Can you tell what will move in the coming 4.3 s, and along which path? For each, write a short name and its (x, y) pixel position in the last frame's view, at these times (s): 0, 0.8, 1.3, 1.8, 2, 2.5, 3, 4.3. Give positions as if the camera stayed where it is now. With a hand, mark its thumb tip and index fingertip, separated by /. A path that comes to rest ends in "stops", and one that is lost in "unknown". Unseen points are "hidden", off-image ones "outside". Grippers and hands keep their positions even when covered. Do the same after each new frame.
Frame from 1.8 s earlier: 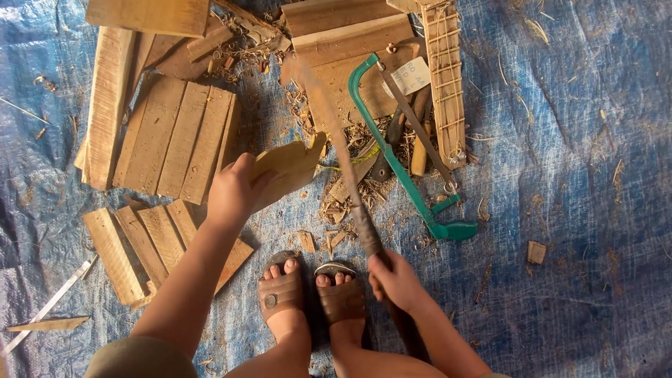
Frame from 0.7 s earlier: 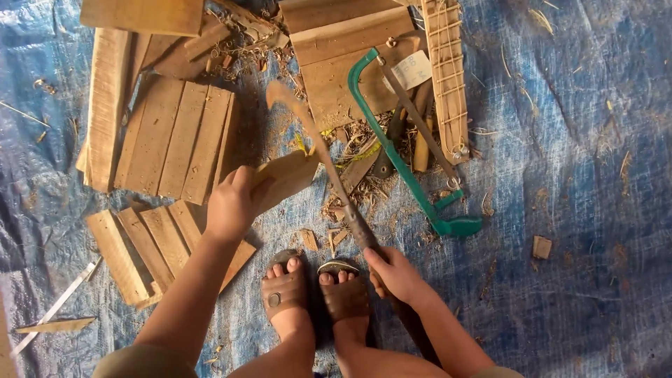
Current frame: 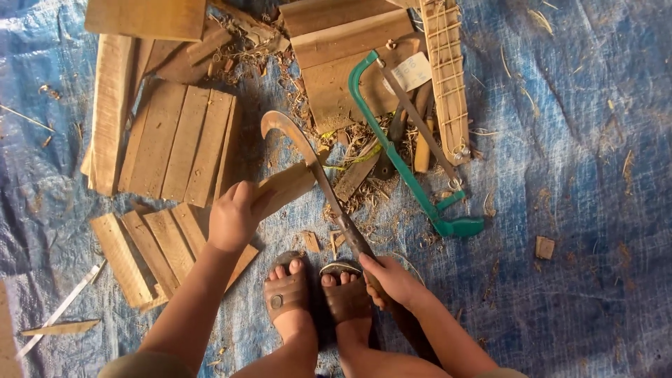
long-handled hooked machete: (342, 216) (340, 214) (339, 217) (338, 221) (353, 202) (337, 227) (345, 225) (337, 221)
flat rounded yellowish wooden cutout: (281, 188) (280, 190) (280, 187) (277, 189) (274, 187) (273, 199) (278, 195) (291, 194)
left hand: (276, 191)/(253, 196) (273, 195)/(252, 201) (271, 193)/(248, 201) (260, 196)/(244, 205) (260, 194)/(243, 201) (254, 205)/(239, 204) (265, 213)/(255, 208) (283, 209)/(274, 206)
right hand: (360, 255)/(368, 283) (355, 246)/(366, 273) (354, 252)/(366, 285) (358, 264)/(365, 281) (370, 253)/(373, 267) (354, 267)/(360, 286) (359, 265)/(369, 281) (357, 266)/(369, 280)

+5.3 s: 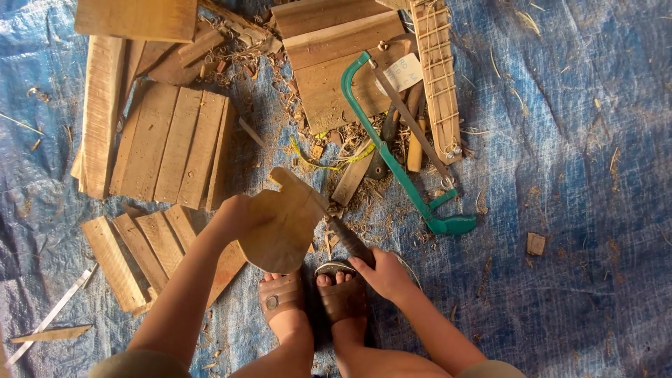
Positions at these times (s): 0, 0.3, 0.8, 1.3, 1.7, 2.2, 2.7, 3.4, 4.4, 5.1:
long-handled hooked machete: (331, 219) (354, 200) (331, 177) (328, 164) (317, 162) (291, 211) (287, 244) (338, 217) (354, 206) (336, 230)
flat rounded yellowish wooden cutout: (280, 225) (289, 230) (292, 237) (300, 225) (298, 223) (232, 260) (227, 255) (268, 200) (284, 197) (280, 201)
left hand: (271, 217)/(253, 215) (253, 217)/(263, 232) (256, 221)/(268, 228) (311, 289)/(292, 217) (291, 264)/(291, 237) (220, 279)/(218, 271) (228, 268)/(219, 274) (261, 211)/(247, 206) (278, 204)/(257, 199) (279, 208)/(257, 205)
right hand: (353, 257)/(364, 261) (353, 255)/(362, 255) (317, 239)/(332, 239) (325, 228)/(328, 225) (315, 227)/(321, 228) (305, 268)/(306, 249) (308, 280)/(313, 276) (343, 249)/(350, 253) (357, 240)/(367, 241) (345, 260)/(354, 263)

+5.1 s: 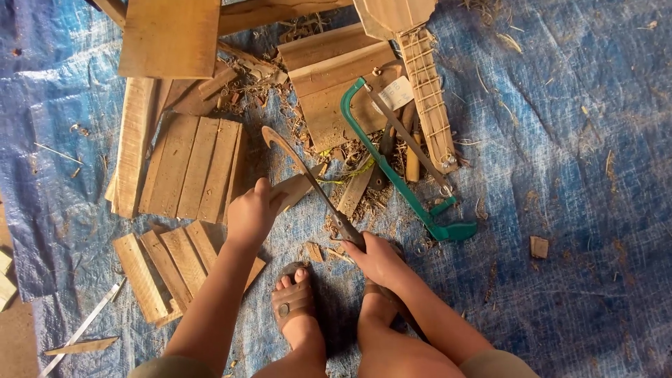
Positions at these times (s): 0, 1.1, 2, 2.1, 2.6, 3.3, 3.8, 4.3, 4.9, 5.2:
long-handled hooked machete: (339, 216) (337, 212) (335, 222) (341, 227) (351, 239) (343, 241) (351, 244) (368, 225) (357, 246) (361, 242)
flat rounded yellowish wooden cutout: (286, 192) (289, 191) (289, 205) (292, 205) (284, 221) (273, 223) (278, 219) stops
left hand: (285, 199)/(265, 196) (283, 200)/(263, 201) (289, 211)/(273, 221) (293, 221)/(281, 230) (297, 242)/(289, 234) (288, 250)/(283, 233) (283, 242)/(282, 226) (288, 238)/(285, 227) (284, 243)/(283, 227) (289, 239)/(286, 228)
right hand: (349, 243)/(357, 249) (348, 242)/(365, 238) (348, 249)/(363, 243) (350, 254)/(367, 247) (364, 269)/(370, 262) (354, 270)/(368, 256) (360, 272)/(368, 269) (370, 259)/(373, 251) (365, 275)/(378, 262) (370, 273)/(375, 270)

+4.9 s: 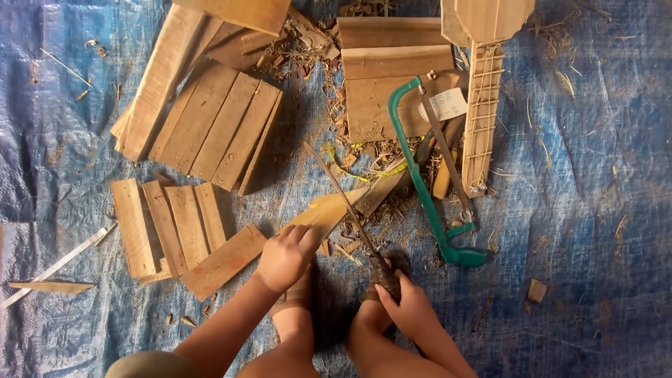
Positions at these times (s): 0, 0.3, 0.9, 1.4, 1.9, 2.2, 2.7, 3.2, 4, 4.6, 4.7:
long-handled hooked machete: (376, 257) (384, 256) (388, 256) (377, 257) (382, 258) (387, 261) (403, 254) (384, 258) (388, 262) (437, 251) (397, 257)
flat rounded yellowish wooden cutout: (316, 218) (317, 217) (316, 211) (314, 214) (317, 216) (319, 217) (325, 219) (322, 223) (330, 218) stops
left hand: (313, 242)/(317, 226) (320, 239)/(319, 227) (316, 233)/(317, 218) (313, 237)/(314, 226) (324, 241)/(327, 225) (322, 240)/(322, 228) (322, 241)/(320, 232) (323, 247)/(326, 236) (327, 246)/(331, 232) stops
right hand: (380, 290)/(393, 278) (388, 291)/(391, 287) (393, 292)/(395, 287) (383, 295)/(395, 282) (386, 293)/(398, 296) (395, 295)/(397, 298) (405, 290)/(409, 283) (390, 299)/(399, 303) (396, 296)/(396, 298) (427, 284)/(428, 270) (401, 296)/(407, 297)

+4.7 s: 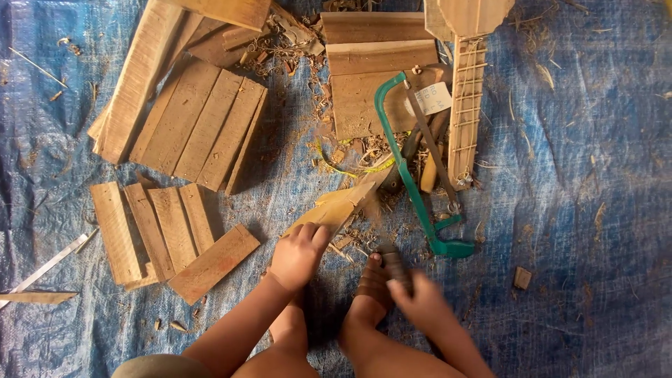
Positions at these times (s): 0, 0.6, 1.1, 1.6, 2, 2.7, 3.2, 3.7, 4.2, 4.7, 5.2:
long-handled hooked machete: (388, 250) (379, 256) (394, 241) (386, 248) (407, 235) (377, 240) (374, 235) (384, 249) (403, 238) (413, 234) (385, 243)
flat rounded yellowish wooden cutout: (327, 213) (316, 212) (324, 206) (328, 203) (331, 198) (333, 201) (322, 204) (324, 216) (324, 214) (333, 189) (330, 187)
left hand: (323, 241)/(325, 226) (316, 237)/(316, 226) (323, 227)/(323, 216) (328, 225)/(325, 216) (324, 219)/(323, 210) (325, 223)/(322, 221) (326, 226)/(329, 212) (327, 244)/(329, 235) (325, 244)/(327, 234) (334, 207)/(323, 205) (325, 198)/(315, 199)
right hand: (394, 287)/(399, 288) (384, 289)/(388, 281) (395, 278)/(398, 272) (388, 282)/(394, 289) (404, 273)/(410, 263) (379, 272)/(393, 273) (374, 268)/(390, 267) (389, 279)/(390, 278) (402, 271)/(402, 268) (409, 267)/(413, 262) (384, 270)/(385, 270)

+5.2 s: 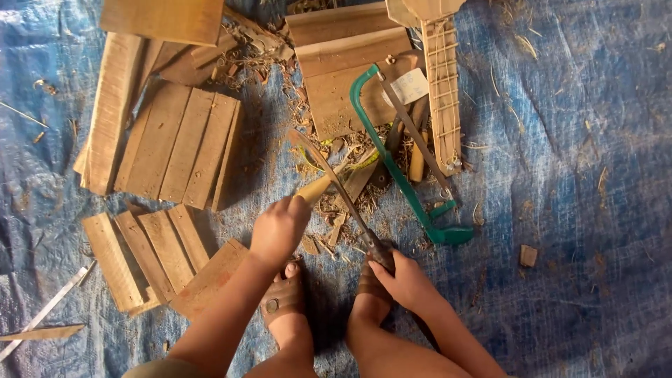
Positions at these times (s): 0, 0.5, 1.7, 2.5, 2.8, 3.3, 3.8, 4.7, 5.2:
long-handled hooked machete: (374, 240) (363, 222) (354, 216) (406, 200) (365, 226) (359, 222) (372, 245) (364, 242) (409, 245)
flat rounded yellowish wooden cutout: (309, 193) (297, 186) (304, 181) (314, 180) (315, 181) (313, 186) (314, 207) (301, 215) (299, 216)
left hand: (306, 205)/(296, 207) (291, 195)/(275, 197) (303, 190)/(288, 197) (306, 187)/(292, 188) (309, 191)/(294, 191) (311, 190)/(292, 197) (311, 229)/(308, 224) stops
right hand: (376, 268)/(379, 268) (371, 250)/(370, 264) (361, 249)/(380, 239) (398, 234)/(405, 233) (366, 250)/(381, 251) (372, 252)/(371, 253) (381, 280)/(384, 281) (371, 275)/(383, 279) (403, 279)/(410, 272)

